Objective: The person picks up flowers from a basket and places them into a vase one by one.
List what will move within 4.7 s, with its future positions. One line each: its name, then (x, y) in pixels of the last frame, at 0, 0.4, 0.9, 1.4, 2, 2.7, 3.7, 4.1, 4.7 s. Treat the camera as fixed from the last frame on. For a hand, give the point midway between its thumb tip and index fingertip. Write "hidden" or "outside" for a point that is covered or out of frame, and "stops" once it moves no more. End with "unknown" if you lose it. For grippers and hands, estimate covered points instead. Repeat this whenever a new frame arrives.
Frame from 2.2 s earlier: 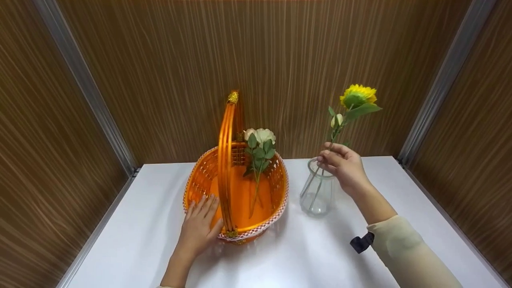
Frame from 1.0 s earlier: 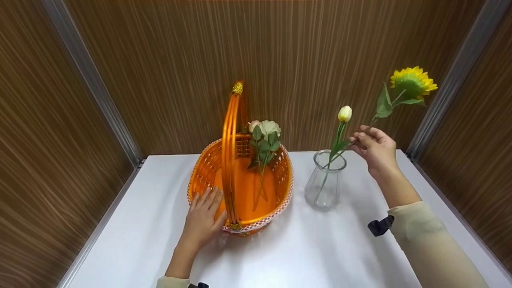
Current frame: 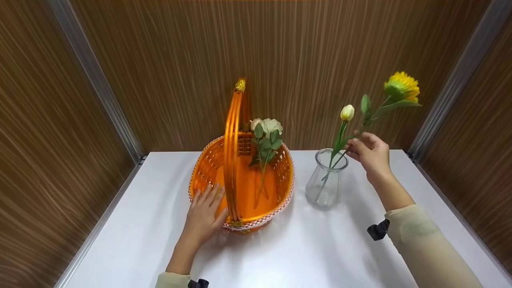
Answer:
yellow sunflower: (378, 112) (366, 119) (358, 122) (358, 129) (357, 140) stops
right hand: (357, 136) (352, 139) (349, 145) (346, 150) (345, 153) (313, 154) (274, 157) (274, 157) (274, 162)

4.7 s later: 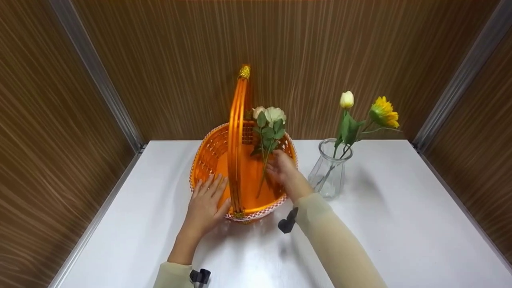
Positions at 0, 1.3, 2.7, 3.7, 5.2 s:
large white rose: (271, 136) (273, 141) (290, 122) (324, 107) (399, 97)
right hand: (277, 152) (271, 151) (285, 144) (316, 134) (377, 116)

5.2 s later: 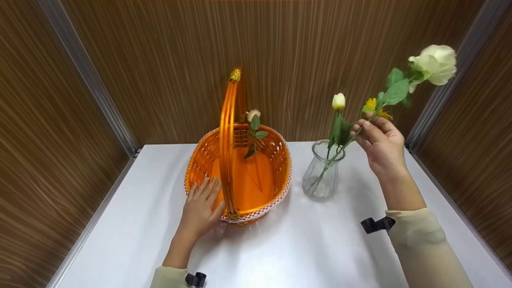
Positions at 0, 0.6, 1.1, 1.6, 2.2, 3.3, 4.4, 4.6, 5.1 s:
large white rose: (388, 98) (397, 105) (393, 108) (373, 117) (359, 125) (354, 143) stops
right hand: (367, 117) (370, 122) (368, 125) (355, 134) (346, 144) (341, 162) (298, 154) (294, 152) (283, 148)

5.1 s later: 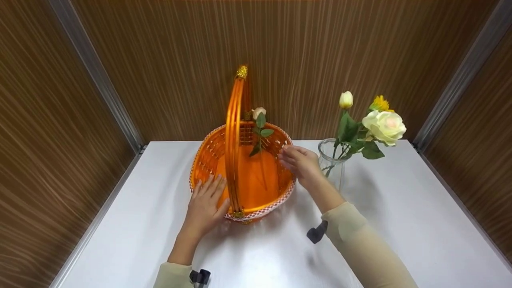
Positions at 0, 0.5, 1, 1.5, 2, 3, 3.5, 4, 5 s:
small peach rose: (260, 135) (260, 135) (260, 135) (260, 135) (260, 135) (262, 138) (259, 129) (268, 124) (291, 108)
right hand: (288, 146) (278, 143) (272, 144) (273, 150) (269, 154) (264, 153) (260, 150) (269, 146) (296, 133)

